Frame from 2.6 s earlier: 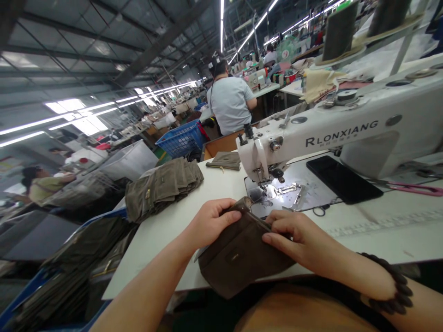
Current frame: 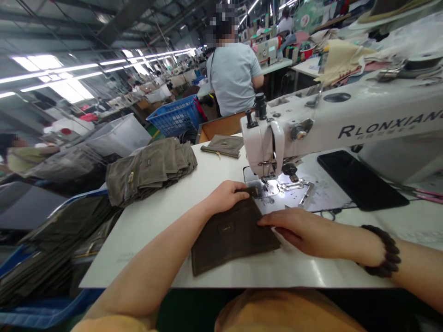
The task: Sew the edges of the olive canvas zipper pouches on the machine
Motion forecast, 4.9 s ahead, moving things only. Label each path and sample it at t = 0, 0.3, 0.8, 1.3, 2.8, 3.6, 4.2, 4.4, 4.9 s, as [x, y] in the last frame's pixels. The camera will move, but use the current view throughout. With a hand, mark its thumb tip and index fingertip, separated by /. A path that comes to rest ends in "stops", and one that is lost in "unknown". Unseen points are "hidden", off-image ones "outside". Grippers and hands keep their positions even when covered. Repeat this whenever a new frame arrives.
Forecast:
olive canvas zipper pouch: [233, 231] [237, 229] [245, 211] [248, 212] [250, 211] [249, 198] [239, 195] stops
left hand: [248, 195]/[251, 198] [255, 195]/[256, 196] [258, 178]/[261, 174] [261, 179]/[266, 176] [259, 179]/[264, 177] [250, 183]/[255, 187] unknown
right hand: [278, 230]/[259, 226] [276, 224]/[265, 221] [281, 206]/[270, 205] [284, 213]/[275, 213] [280, 214]/[268, 209] [281, 202]/[270, 198] [287, 196]/[291, 194] [280, 192]/[284, 192] [281, 213]/[287, 216]

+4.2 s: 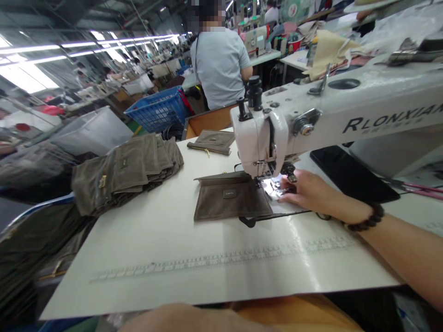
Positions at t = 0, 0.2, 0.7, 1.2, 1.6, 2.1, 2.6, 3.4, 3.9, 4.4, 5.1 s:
olive canvas zipper pouch: [230, 196] [230, 196] [229, 195] [229, 195] [229, 195] [230, 195] [229, 193] [223, 175] stops
right hand: [282, 195]/[286, 193] [274, 191]/[279, 191] [278, 216]/[283, 217] [273, 214]/[280, 220] [278, 217]/[285, 221] [279, 219]/[280, 217] [277, 217]/[275, 214] [269, 208]/[266, 198] [279, 185]/[278, 190] [292, 167]/[299, 176] [291, 167]/[302, 179]

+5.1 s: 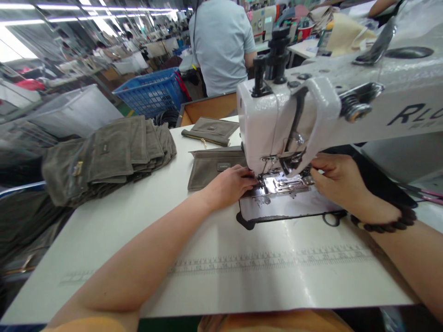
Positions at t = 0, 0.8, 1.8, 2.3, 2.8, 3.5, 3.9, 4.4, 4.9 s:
olive canvas zipper pouch: [219, 169] [217, 182] [253, 223] [252, 231] [254, 247] [252, 238] [254, 241] stops
left hand: [255, 186]/[258, 185] [243, 189]/[246, 176] [288, 294]/[284, 250] [271, 288]/[285, 265] [247, 263]/[257, 241] [263, 293]/[283, 274] [274, 301]/[288, 284] [288, 312]/[289, 288] [290, 310]/[289, 288]
right hand: [303, 166]/[315, 180] [285, 194]/[282, 194] unknown

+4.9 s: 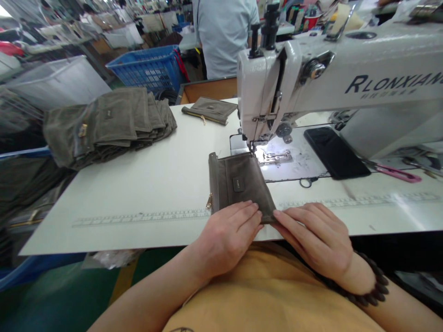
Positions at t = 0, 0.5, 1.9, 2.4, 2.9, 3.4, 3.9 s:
olive canvas zipper pouch: [239, 186] [238, 186] [229, 143] [226, 136] [226, 135] [220, 174] [223, 181]
left hand: [262, 227]/[263, 215] [252, 233]/[263, 219] [241, 171]/[247, 165] [240, 163]/[246, 156] [240, 160]/[246, 155] [261, 190]/[254, 173] [260, 204]/[257, 181]
right hand: [285, 226]/[277, 216] [288, 240]/[272, 227] [262, 174]/[254, 167] [260, 173]/[254, 166] [260, 173]/[254, 166] [267, 172]/[255, 168] [274, 188]/[264, 189]

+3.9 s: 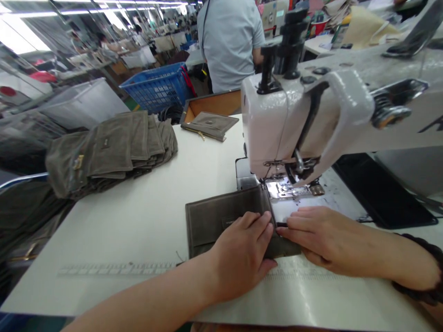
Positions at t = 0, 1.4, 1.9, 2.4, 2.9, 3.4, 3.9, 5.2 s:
olive canvas zipper pouch: [228, 224] [226, 183] [226, 183] [224, 182] [224, 178] [224, 178] [225, 178] [219, 224]
left hand: [278, 263]/[272, 226] [263, 203]/[259, 194] [259, 206]/[261, 203] [260, 206]/[260, 203] [261, 199]/[261, 198] [261, 201]/[261, 200] [261, 197]/[263, 196] [248, 277]/[249, 269]
right hand: [296, 241]/[282, 238] [284, 196]/[277, 192] [280, 203]/[278, 193] [276, 198]/[272, 201] [280, 193]/[273, 197] [279, 192]/[273, 198] [276, 193]/[270, 195] [275, 272]/[268, 265]

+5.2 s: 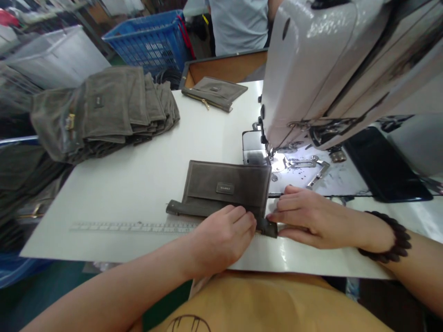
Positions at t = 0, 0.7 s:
olive canvas zipper pouch: [225, 191] [216, 193]
left hand: [252, 234]/[252, 230] [239, 213]/[246, 204]
right hand: [278, 232]/[270, 227] [280, 215]/[268, 207]

